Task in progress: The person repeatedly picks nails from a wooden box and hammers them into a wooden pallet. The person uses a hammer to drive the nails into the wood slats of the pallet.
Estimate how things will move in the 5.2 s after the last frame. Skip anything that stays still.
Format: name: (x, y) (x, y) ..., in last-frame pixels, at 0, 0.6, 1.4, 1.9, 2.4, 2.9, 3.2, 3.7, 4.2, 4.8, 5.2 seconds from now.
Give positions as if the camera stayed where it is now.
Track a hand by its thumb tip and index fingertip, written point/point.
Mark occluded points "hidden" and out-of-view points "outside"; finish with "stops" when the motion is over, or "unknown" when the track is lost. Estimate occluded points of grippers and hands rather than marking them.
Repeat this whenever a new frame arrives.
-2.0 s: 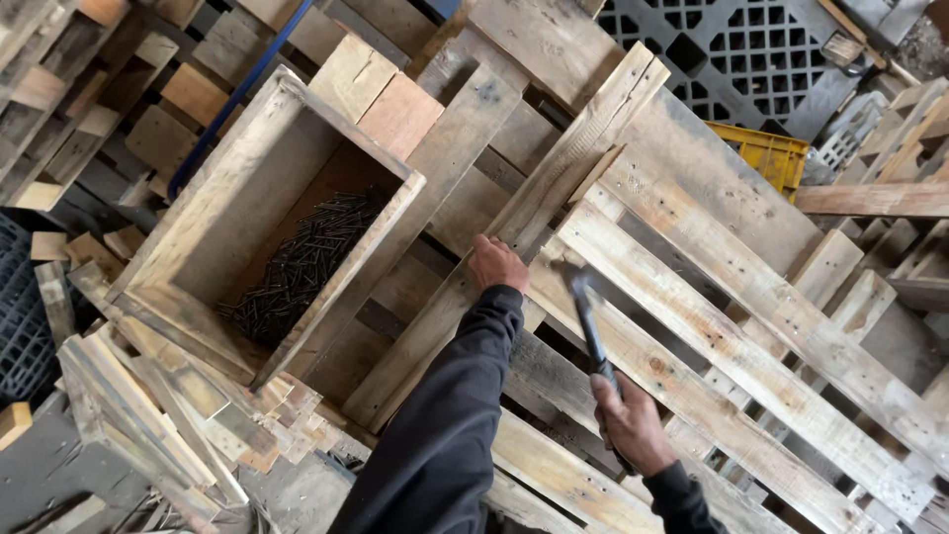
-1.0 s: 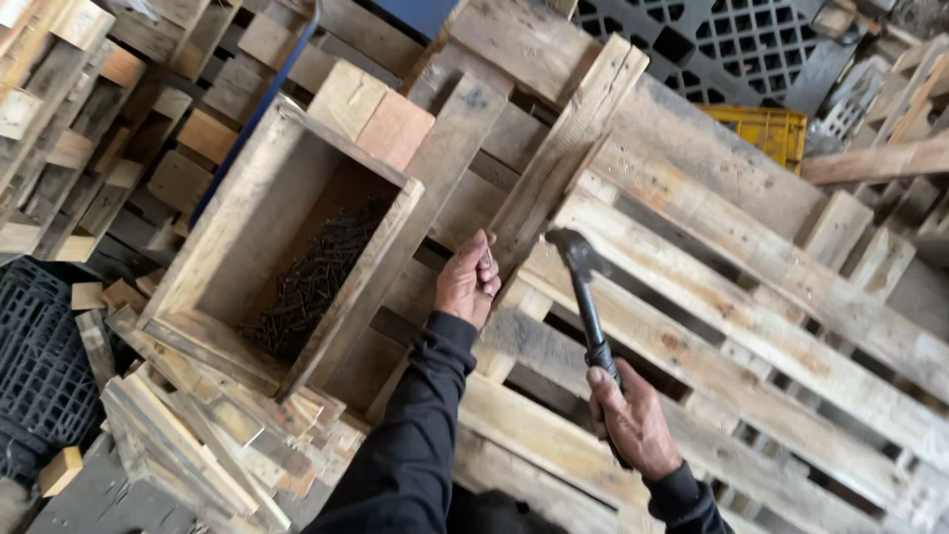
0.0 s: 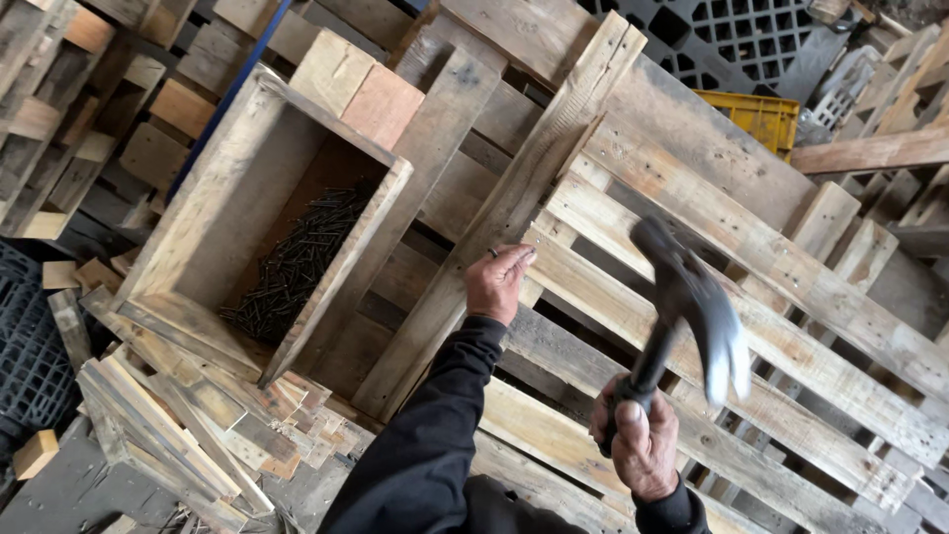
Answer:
steel claw hammer with black grip: (663, 329) (707, 373) (888, 379) (652, 332) (571, 400) (584, 387) (596, 384) (595, 360) (628, 365) (588, 402) (796, 453)
handful of dark nails: (497, 255) hidden hidden (464, 265) (470, 307) (468, 303) (449, 277) (463, 290) (448, 296) stops
left hand: (532, 250)/(533, 238) (446, 224)/(459, 223) (451, 224)/(457, 238) (451, 230)/(460, 227) (453, 284)/(462, 280) (484, 298)/(481, 296) (477, 299)/(473, 297) (491, 280)/(492, 268) (477, 298)/(470, 274) (481, 316)/(472, 300) (487, 304)/(477, 290)
right hand: (619, 398)/(605, 395) (629, 379)/(613, 368) (777, 440)/(725, 372) (614, 383)/(603, 383) (571, 440)/(566, 445) (594, 427)/(592, 442) (602, 445)/(589, 443) (598, 432)/(590, 429) (608, 441)/(593, 423) (594, 444)/(590, 458) (651, 465)/(628, 436)

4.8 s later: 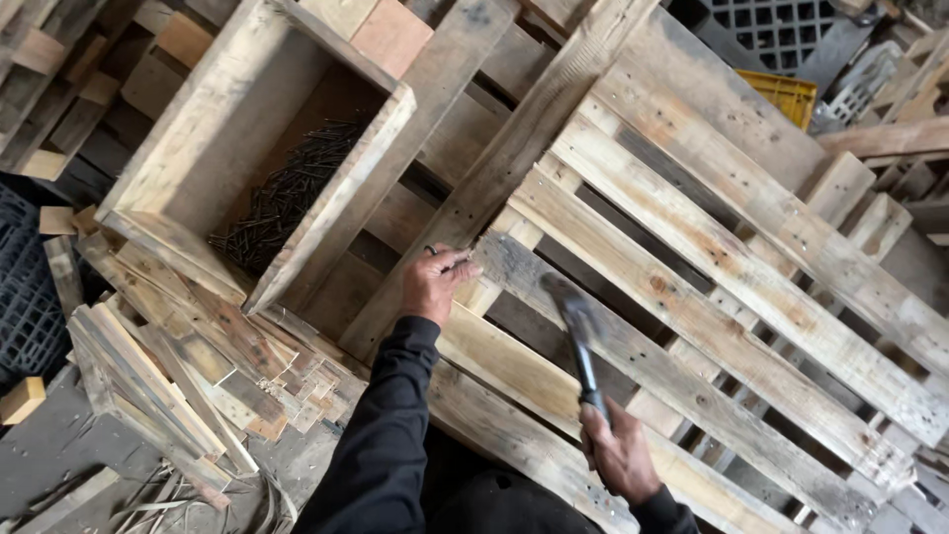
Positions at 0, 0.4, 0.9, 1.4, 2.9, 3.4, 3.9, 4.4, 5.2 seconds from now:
steel claw hammer with black grip: (584, 363) (799, 395) (788, 402) (823, 418) (574, 361) (601, 338) (799, 451) (814, 424) (590, 329)
handful of dark nails: (443, 258) (447, 250) hidden hidden (459, 250) (468, 252) hidden hidden hidden
left hand: (480, 268)/(471, 252) (486, 255)/(477, 241) (453, 246)/(455, 227) (437, 245)/(425, 230) (470, 253)/(465, 239) (491, 247)/(494, 234) (448, 245)/(437, 238) (436, 245)/(432, 258) (439, 242)/(436, 250)
right hand: (587, 404)/(582, 421) (646, 406)/(624, 382) (647, 386)/(616, 367) (685, 380)/(649, 362) (577, 409)/(574, 419) (594, 401)/(583, 397) (673, 429)/(642, 378) (707, 382)/(652, 369) (572, 352)/(576, 366)

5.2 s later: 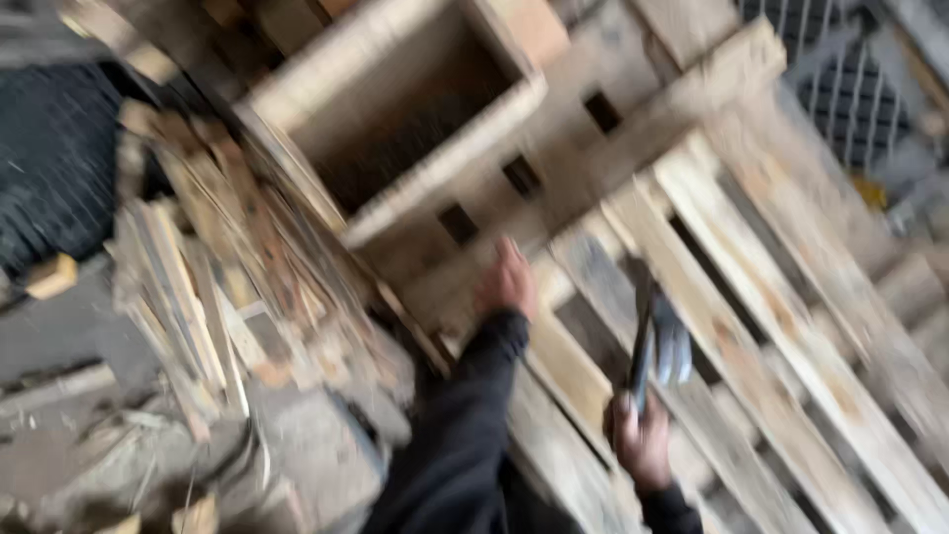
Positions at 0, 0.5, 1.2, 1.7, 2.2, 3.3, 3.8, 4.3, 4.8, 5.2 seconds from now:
steel claw hammer with black grip: (645, 356) (626, 339) (598, 341) (601, 337) (554, 350) stops
handful of dark nails: hidden hidden (378, 145) (350, 142) (368, 157) (373, 117) (374, 137) (385, 130) (437, 204) (518, 382)
left hand: (519, 239)/(510, 246) (403, 151)/(389, 132) (380, 136)/(377, 131) (336, 111)/(352, 128) (360, 124)/(371, 143) (349, 78)/(370, 91) (351, 99)/(375, 103) (347, 95)/(383, 100) (395, 158)/(423, 166) (482, 324)/(503, 343)
right hand: (619, 374)/(614, 391) (596, 380)/(591, 382) (572, 371)/(568, 389) (571, 375)/(605, 375) (412, 124)/(413, 89) (437, 106)/(431, 91) (419, 120)/(421, 117) (405, 102)/(408, 85) (448, 225)/(454, 214) (533, 406)/(545, 404)

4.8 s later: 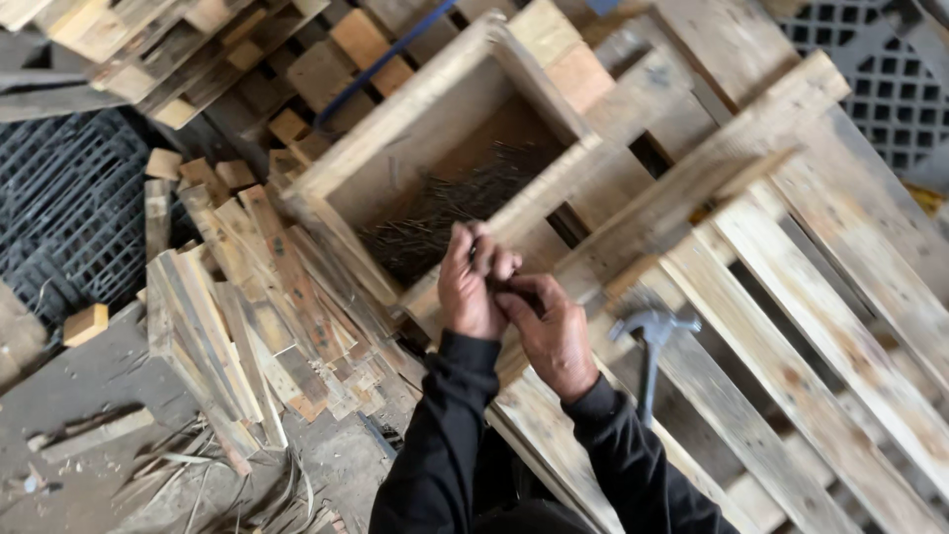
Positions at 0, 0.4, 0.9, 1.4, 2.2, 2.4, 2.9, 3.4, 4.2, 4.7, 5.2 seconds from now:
steel claw hammer with black grip: (649, 371) (649, 371) (649, 371) (635, 382) (712, 437) (696, 438) (628, 459) (653, 424) (647, 476) (650, 465) (647, 447)
handful of dark nails: (491, 274) (578, 444) (653, 465) (558, 325) (569, 304) (536, 339) (536, 338) (542, 332) (512, 339) (518, 333) (528, 320)
left hand: (446, 231)/(474, 235) (536, 383)/(561, 404) (640, 426)/(654, 439) (579, 320)/(578, 316) (586, 293)/(586, 288) (557, 328)/(558, 321) (561, 340)/(561, 331) (566, 335)/(565, 325) (540, 350)/(531, 347) (549, 339)/(539, 340) (550, 326)/(543, 327)
right hand: (504, 297)/(507, 282) (599, 473)/(611, 470) (699, 464)/(694, 467) (610, 450)/(645, 437) (680, 488)/(663, 481) (671, 484)/(656, 480) (627, 514)/(621, 512) (653, 496)/(642, 489) (647, 533)/(639, 532) (642, 515)/(641, 519) (640, 499)/(641, 506)

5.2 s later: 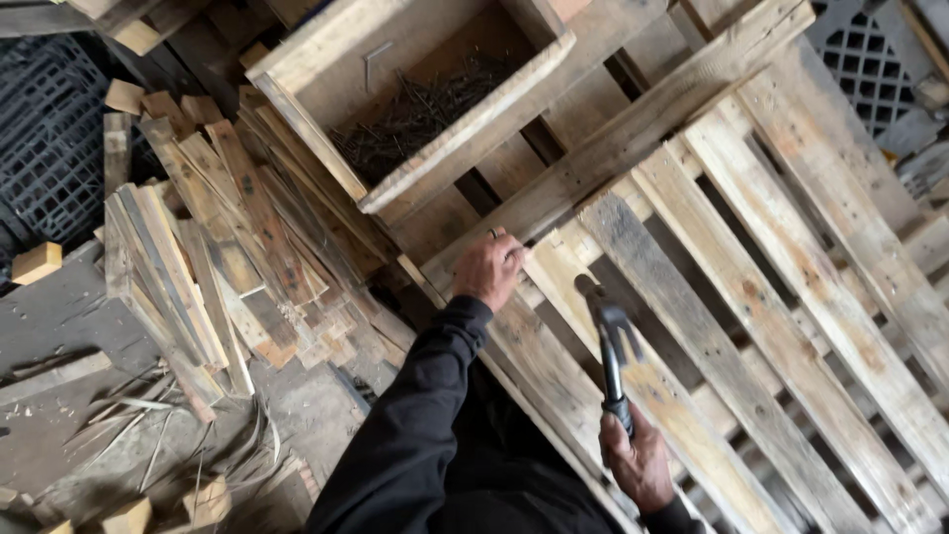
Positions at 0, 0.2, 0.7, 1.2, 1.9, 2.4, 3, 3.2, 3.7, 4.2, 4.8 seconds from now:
steel claw hammer with black grip: (611, 365) (604, 358) (816, 420) (717, 328) (751, 250) (665, 299) (644, 324) (599, 325) (600, 343) (608, 339) (775, 393)
handful of dark nails: (501, 242) (503, 243) (501, 239) hidden hidden hidden (504, 298) (488, 287) (483, 307) (501, 264) hidden
left hand: (522, 247)/(516, 250) (528, 247)/(521, 249) (534, 236)/(520, 242) (536, 235)/(520, 240) (488, 214)/(485, 220) (482, 208)/(483, 213) (497, 258)/(513, 258) (500, 264)/(510, 271) (493, 267)/(503, 264) (527, 255)/(529, 243) (455, 215)/(450, 200)
right hand: (602, 413)/(604, 424) (606, 409)/(607, 421) (661, 397)/(644, 380) (647, 354)/(642, 352) (708, 351)/(688, 344) (651, 369)/(638, 372) (623, 378)/(614, 379) (614, 383)/(608, 392) (610, 395)/(609, 414) (616, 397)/(614, 410) (649, 406)/(631, 391)

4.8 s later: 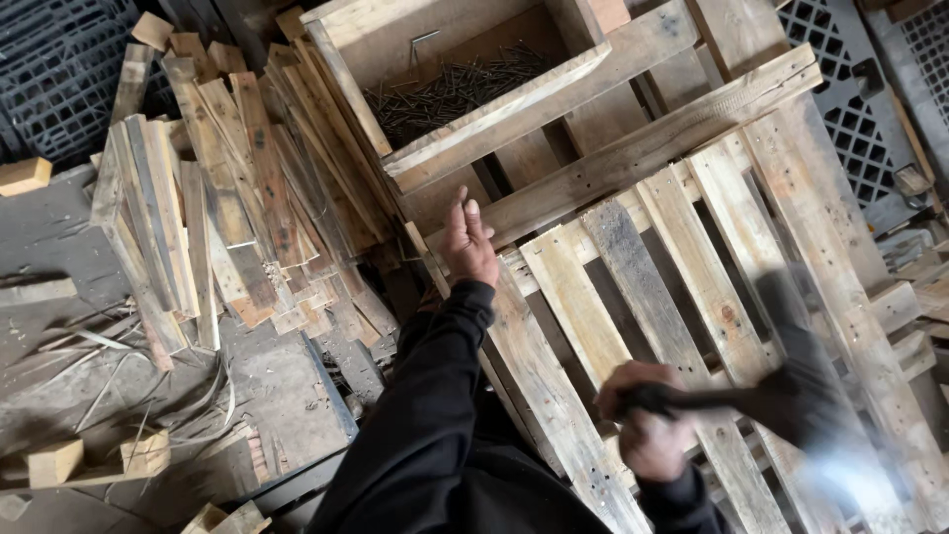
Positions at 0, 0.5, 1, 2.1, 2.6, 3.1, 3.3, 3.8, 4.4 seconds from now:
steel claw hammer with black grip: (741, 400) (682, 387) (572, 321) (569, 369) (554, 377) (552, 388) (560, 351) (625, 322) (805, 424)
left hand: (472, 198)/(469, 185) (475, 188)/(470, 195) (451, 176)/(463, 195) (457, 263)/(464, 267) (456, 254)/(474, 263) (493, 260)/(492, 253) (499, 265)/(497, 255) (488, 254)/(491, 247) (435, 215)/(436, 227)
right hand: (626, 398)/(609, 386) (615, 373)/(604, 355) (597, 338)/(587, 341) (570, 427)/(568, 440) (563, 431)/(562, 448) (553, 422)/(552, 438) (565, 413)/(558, 424) (600, 395)/(585, 399) (654, 407)/(653, 378)

